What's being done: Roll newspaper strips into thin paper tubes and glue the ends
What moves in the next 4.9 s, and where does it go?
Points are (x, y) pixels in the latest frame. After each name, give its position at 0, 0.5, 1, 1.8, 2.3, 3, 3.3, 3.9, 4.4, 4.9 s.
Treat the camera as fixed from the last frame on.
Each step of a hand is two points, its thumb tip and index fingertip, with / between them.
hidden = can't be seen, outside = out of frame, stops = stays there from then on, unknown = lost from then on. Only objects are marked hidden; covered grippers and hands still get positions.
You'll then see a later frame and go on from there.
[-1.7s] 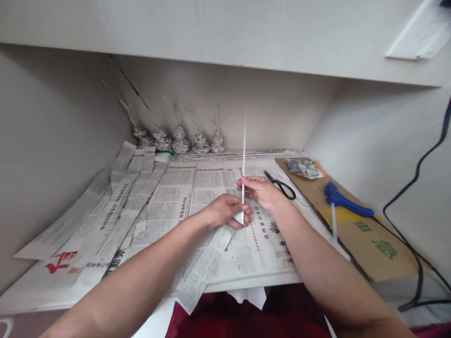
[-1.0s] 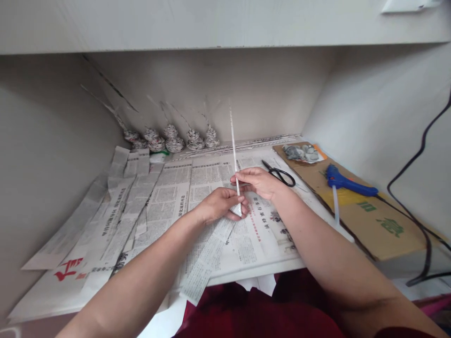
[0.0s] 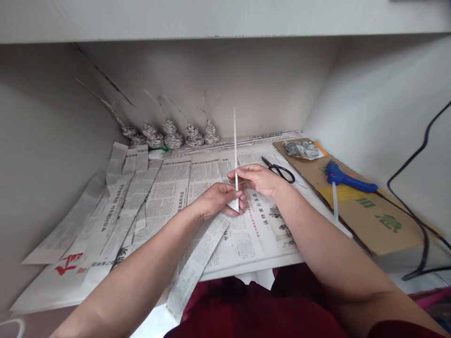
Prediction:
rolled newspaper tube: (236, 167) (239, 162) (237, 158) (239, 157) (238, 154) (240, 149) (240, 149) (245, 147) (248, 139) (248, 142)

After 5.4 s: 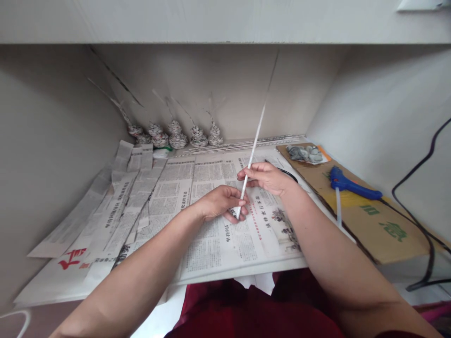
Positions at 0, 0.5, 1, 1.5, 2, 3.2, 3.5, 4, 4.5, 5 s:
rolled newspaper tube: (256, 138) (260, 137) (269, 140) (297, 156) (313, 158) (288, 164) (287, 192) (290, 207) (268, 205) (246, 216)
left hand: (251, 203)/(249, 206) (246, 201)/(246, 200) (233, 194)/(236, 186) (211, 181)/(213, 172) (222, 181)/(225, 163) (173, 155)/(181, 161) (191, 155)/(195, 163) (191, 158)/(194, 160) (187, 160)/(188, 159) (186, 157)/(188, 160)
right hand: (245, 171)/(242, 174) (244, 168)/(245, 173) (244, 161)/(247, 169) (236, 169)/(231, 169) (224, 178)/(220, 179) (197, 158)/(199, 160) (193, 161)/(194, 160) (200, 179)/(198, 179) (291, 220)/(288, 211) (287, 257)/(286, 263)

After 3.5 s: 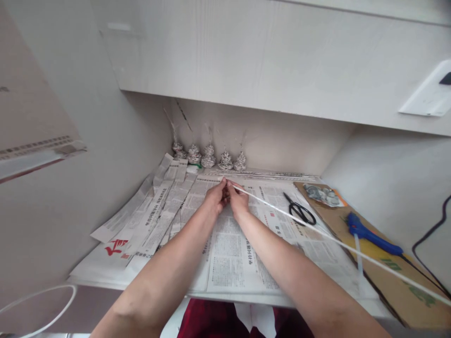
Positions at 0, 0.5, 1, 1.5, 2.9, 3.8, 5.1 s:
rolled newspaper tube: (310, 227) (311, 243) (292, 236) (271, 242) (256, 236) (254, 237) (270, 253)
left hand: (226, 177)/(227, 185) (224, 180)/(227, 182) (220, 180)/(223, 181) (221, 178)/(224, 181) (212, 176)/(215, 182) (215, 177)/(218, 181) (219, 176)/(223, 181)
right hand: (228, 183)/(226, 181) (232, 200)/(228, 199) (314, 256)/(311, 246) (313, 291)/(310, 300) (311, 304)/(318, 323) (308, 310)/(314, 334) (284, 255)/(268, 274)

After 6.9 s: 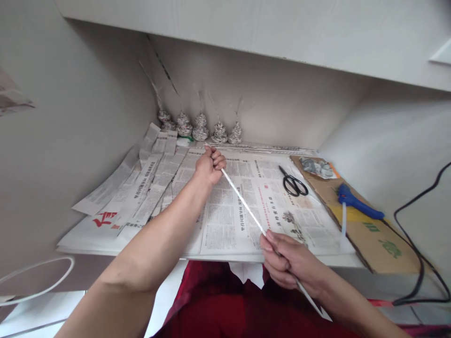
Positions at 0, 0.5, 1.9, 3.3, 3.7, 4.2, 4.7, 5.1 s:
rolled newspaper tube: (259, 226) (262, 211) (263, 221) (257, 212) (255, 218) (260, 220) (255, 209) (255, 214)
right hand: (268, 231)/(270, 251) (268, 226)/(272, 228) (278, 234)/(267, 252) (241, 206)/(245, 209) (245, 197)/(247, 213) (233, 195)/(239, 202) (231, 182)/(233, 187) (240, 194)/(243, 207)

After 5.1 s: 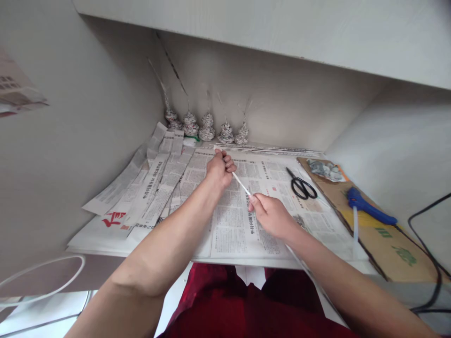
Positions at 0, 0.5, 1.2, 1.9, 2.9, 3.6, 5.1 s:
rolled newspaper tube: (266, 217) (267, 209) (266, 219) (269, 219) (276, 214) stops
left hand: (218, 148)/(224, 154) (215, 148)/(224, 153) (220, 147)/(228, 155) (232, 154)/(237, 160) (241, 156)/(245, 161) (245, 156)/(249, 163) (248, 159)/(251, 164)
right hand: (251, 196)/(253, 210) (252, 199)/(259, 205) (244, 184)/(245, 196) (247, 180)/(248, 192) (254, 174)/(254, 186) (255, 175)/(259, 184) (255, 174)/(254, 185)

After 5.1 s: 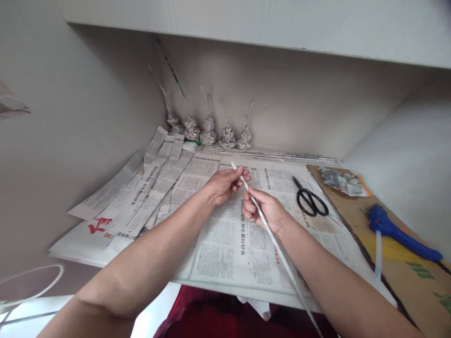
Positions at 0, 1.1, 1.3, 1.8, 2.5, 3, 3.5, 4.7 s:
rolled newspaper tube: (272, 237) (272, 239) (271, 240) (273, 238) (271, 235) (271, 236) (274, 237) (258, 230)
left hand: (244, 168)/(247, 173) (249, 173)/(252, 179) (248, 172)/(253, 179) (242, 169)/(247, 174) (244, 172)/(247, 174) (241, 172)/(246, 172) (240, 169)/(245, 171) (205, 153)/(211, 156)
right hand: (249, 186)/(248, 198) (247, 187)/(244, 196) (247, 186)/(244, 196) (246, 187)/(245, 199) (248, 186)/(247, 198) (246, 187)/(245, 198) (249, 186)/(247, 199) (293, 285)/(292, 290)

